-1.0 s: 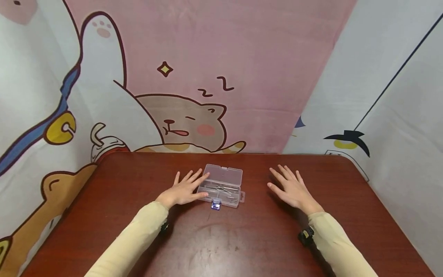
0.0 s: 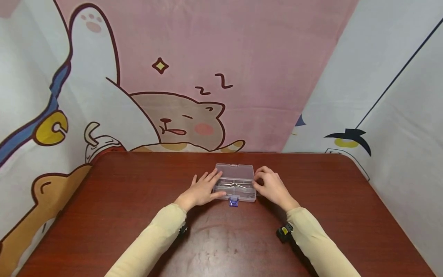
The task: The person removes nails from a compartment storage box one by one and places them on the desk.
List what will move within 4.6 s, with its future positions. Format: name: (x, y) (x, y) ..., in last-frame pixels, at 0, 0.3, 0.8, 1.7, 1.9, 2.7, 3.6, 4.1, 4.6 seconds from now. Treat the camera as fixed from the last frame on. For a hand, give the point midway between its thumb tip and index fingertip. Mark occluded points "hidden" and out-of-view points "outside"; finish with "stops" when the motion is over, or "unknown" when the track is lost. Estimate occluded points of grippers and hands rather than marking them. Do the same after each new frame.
right hand: (259, 182) (252, 182) (247, 186) (236, 187) (236, 186) (239, 187) (234, 187) stops

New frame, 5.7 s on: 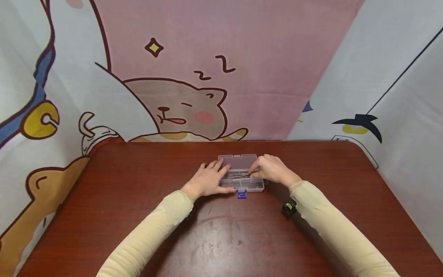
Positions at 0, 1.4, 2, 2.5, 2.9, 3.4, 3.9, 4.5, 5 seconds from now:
long steel nail: hidden (238, 177) (243, 175) (251, 172) (259, 169) (272, 166) (284, 169) (284, 165) (284, 164)
right hand: (254, 177) (249, 177) (254, 175) (263, 171) (273, 170) (286, 169) (298, 170) (296, 162) (280, 163)

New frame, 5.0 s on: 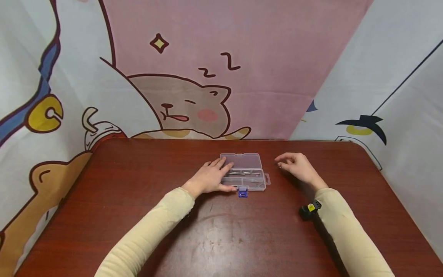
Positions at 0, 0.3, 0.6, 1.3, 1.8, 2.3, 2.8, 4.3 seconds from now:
right hand: (282, 163) (271, 166) (264, 168) (255, 174) (251, 176) (249, 176) (247, 177) (253, 174)

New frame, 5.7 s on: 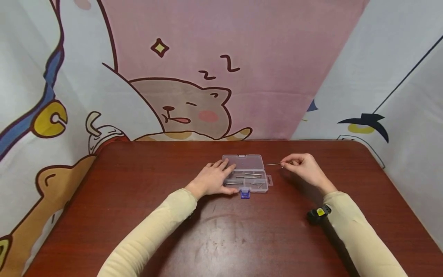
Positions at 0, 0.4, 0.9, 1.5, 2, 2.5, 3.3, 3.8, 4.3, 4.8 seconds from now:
long steel nail: (274, 165) (291, 165) (293, 169) hidden hidden (290, 169) stops
right hand: (287, 165) (303, 165) (304, 164) (287, 169) (271, 173) (261, 173) (250, 176) stops

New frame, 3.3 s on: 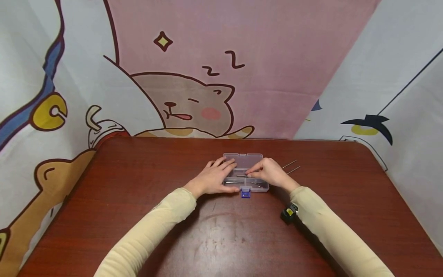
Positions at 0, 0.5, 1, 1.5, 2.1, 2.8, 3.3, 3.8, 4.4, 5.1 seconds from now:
small steel nail: hidden hidden hidden hidden hidden (246, 174) (253, 167) (262, 162) (278, 164) (282, 166)
right hand: (252, 175) (251, 176) (252, 175) (252, 176) (251, 175) (253, 174) (260, 165) (270, 160) (285, 162) (288, 163)

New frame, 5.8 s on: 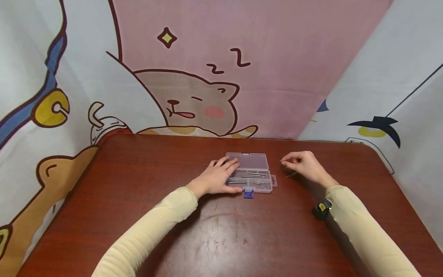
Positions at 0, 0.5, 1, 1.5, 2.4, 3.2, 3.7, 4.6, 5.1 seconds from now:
short steel nail: hidden hidden hidden hidden hidden (252, 174) (262, 162) (277, 162) (279, 163)
right hand: (288, 163) (271, 170) (258, 175) (254, 177) (254, 178) (260, 172) (269, 163) (285, 163) (286, 163)

